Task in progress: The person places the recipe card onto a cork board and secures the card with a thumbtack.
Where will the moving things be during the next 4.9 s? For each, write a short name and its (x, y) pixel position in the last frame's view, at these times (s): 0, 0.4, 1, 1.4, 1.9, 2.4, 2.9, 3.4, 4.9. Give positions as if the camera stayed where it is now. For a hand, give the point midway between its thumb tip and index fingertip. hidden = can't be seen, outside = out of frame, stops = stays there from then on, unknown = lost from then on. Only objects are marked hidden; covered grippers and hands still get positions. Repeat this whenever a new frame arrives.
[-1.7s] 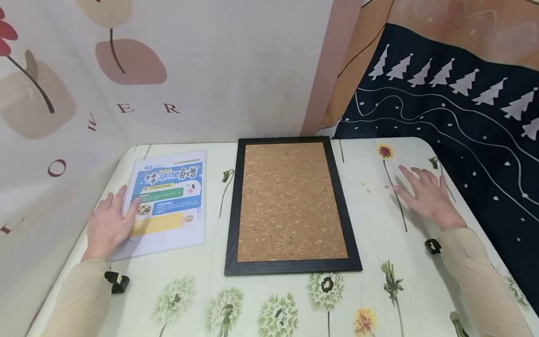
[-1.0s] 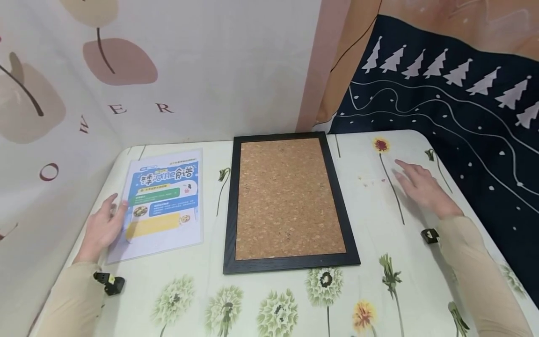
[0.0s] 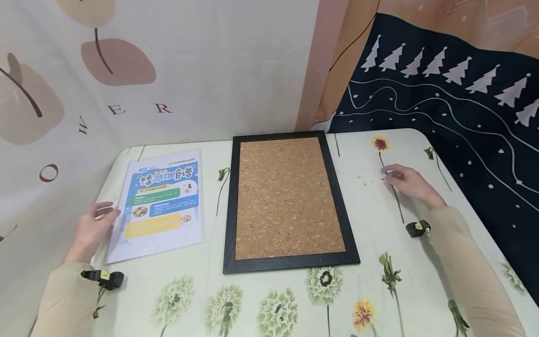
laminated recipe card: (160, 201) (159, 202) (158, 202) (153, 205) (152, 204) (153, 200) (164, 199) (175, 198) (215, 193)
pink thumbtack: (382, 180) (381, 178) (381, 177) (379, 178) (377, 176) (373, 172) (369, 166) (358, 160) (321, 147)
left hand: (105, 207) (110, 204) (113, 201) (100, 200) (96, 198) (96, 196) (110, 194) (122, 193) (166, 185)
right hand: (377, 173) (376, 176) (375, 178) (375, 179) (372, 177) (369, 172) (364, 166) (355, 161) (316, 147)

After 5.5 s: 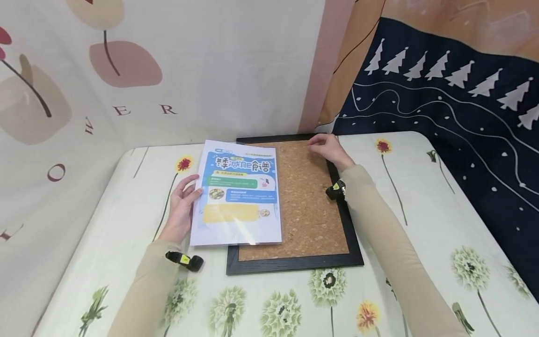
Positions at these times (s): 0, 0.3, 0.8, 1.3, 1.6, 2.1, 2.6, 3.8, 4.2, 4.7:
laminated recipe card: (238, 191) (252, 190) (270, 191) (283, 193) (286, 194) stops
pink thumbtack: (308, 144) (303, 143) (298, 143) (289, 148) (286, 146) (285, 145) (281, 146) (277, 146) stops
left hand: (193, 182) (207, 181) (225, 183) (234, 186) (240, 187) (245, 188) (244, 189) (244, 190) (244, 190) (238, 183)
right hand: (302, 146) (297, 145) (291, 145) (281, 150) (279, 149) (278, 147) (274, 146) stops

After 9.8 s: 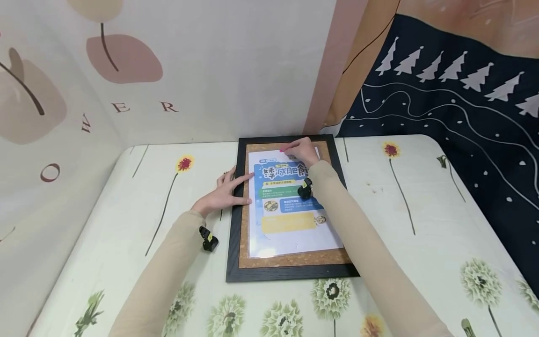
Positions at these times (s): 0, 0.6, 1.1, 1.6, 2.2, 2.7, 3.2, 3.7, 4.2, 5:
right hand: (276, 150) (278, 153) (284, 159) (292, 165) (307, 170) (317, 173) (332, 175) (351, 176) (368, 180) (379, 189)

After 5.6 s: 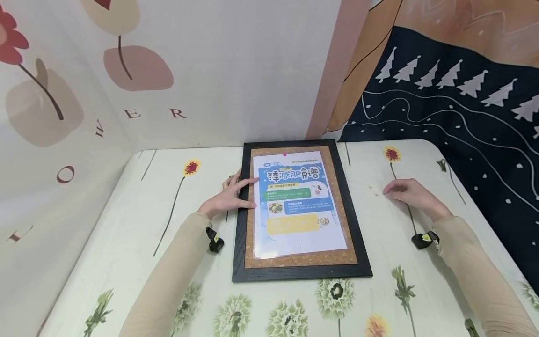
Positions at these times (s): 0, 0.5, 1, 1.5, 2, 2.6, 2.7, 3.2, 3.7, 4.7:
white thumbtack: (385, 194) (385, 191) (380, 183) (373, 180) (364, 177) (342, 173) (337, 174) (319, 175) (299, 179) (278, 185)
right hand: (378, 193) (381, 186) (375, 182) (370, 179) (360, 176) (337, 173) (332, 173) (312, 176) (291, 180) (272, 185)

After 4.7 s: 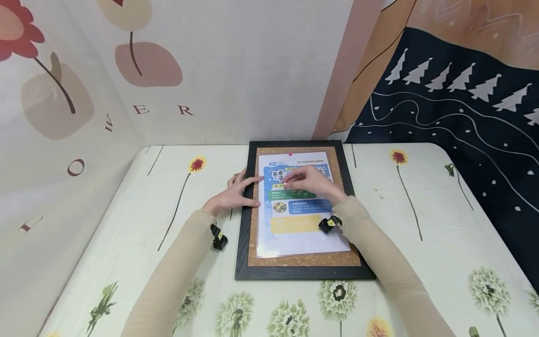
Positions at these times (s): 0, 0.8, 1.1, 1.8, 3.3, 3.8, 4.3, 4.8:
white thumbtack: (283, 184) (263, 190) (260, 193) stops
right hand: (277, 185) (257, 191) (253, 194) stops

